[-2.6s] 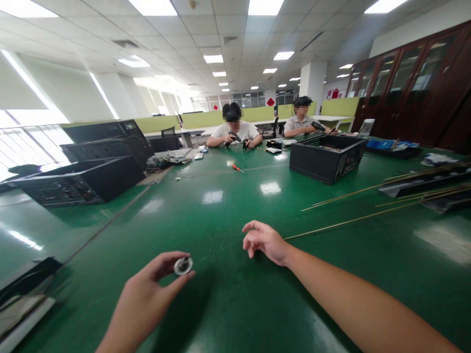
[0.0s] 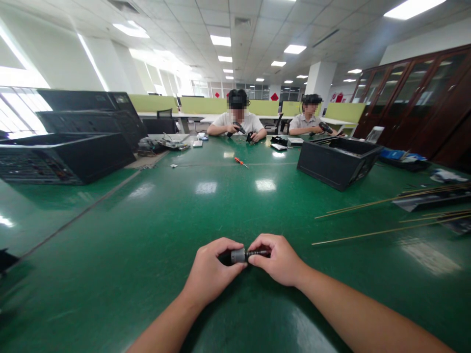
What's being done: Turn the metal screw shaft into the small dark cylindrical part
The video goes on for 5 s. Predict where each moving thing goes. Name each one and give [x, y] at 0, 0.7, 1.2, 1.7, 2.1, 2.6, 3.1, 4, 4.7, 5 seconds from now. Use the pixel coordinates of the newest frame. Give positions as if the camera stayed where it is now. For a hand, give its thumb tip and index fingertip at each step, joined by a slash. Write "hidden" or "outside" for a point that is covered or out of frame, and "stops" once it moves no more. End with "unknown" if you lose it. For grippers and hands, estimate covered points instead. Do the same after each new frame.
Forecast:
small metal coil spring: [253, 253] [255, 253] [255, 251] [255, 250] [255, 250] [257, 248] [257, 247] [258, 245] stops
left hand: [243, 261]/[243, 250] [243, 260]/[244, 250] [243, 258]/[243, 248] [242, 257]/[243, 247] [243, 257]/[243, 246] [242, 256]/[243, 245] [241, 256]/[242, 244] [240, 255]/[240, 243] stops
right hand: [251, 259]/[249, 255] [250, 260]/[251, 257] [249, 259]/[250, 254] [249, 258]/[251, 253] [250, 258]/[252, 252] [251, 257]/[253, 251] [252, 256]/[255, 250] [252, 253]/[255, 249] stops

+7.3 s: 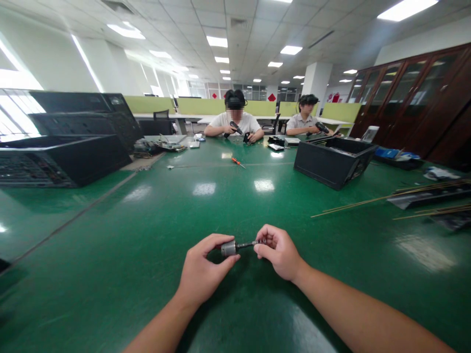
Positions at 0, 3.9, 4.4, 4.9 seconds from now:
right hand: [254, 248]/[258, 245] [250, 245]/[240, 264] [249, 247]/[240, 265] [251, 248]/[245, 266]

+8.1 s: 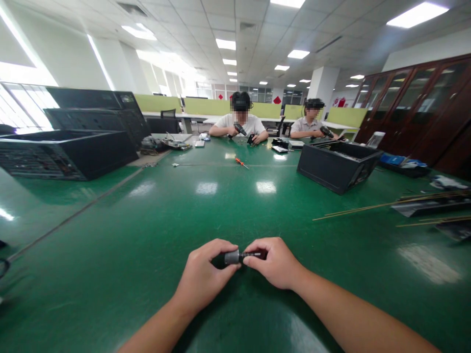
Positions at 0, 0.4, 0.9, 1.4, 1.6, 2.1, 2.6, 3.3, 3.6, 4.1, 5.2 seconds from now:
grey metal cylinder with dark shaft: [233, 258] [232, 257] [232, 255] [231, 254] [231, 253] [230, 252] stops
left hand: [236, 261]/[237, 252] [235, 261]/[236, 251] [236, 261]/[236, 250] [235, 260]/[235, 248] [235, 259]/[234, 247] [235, 259]/[234, 247] [234, 258]/[233, 246] stops
right hand: [246, 261]/[242, 260] [246, 260]/[242, 258] [246, 258]/[243, 258] [246, 257]/[244, 256] [246, 256]/[243, 254] [246, 256]/[242, 253] [246, 255]/[243, 253] [247, 254]/[244, 252] stops

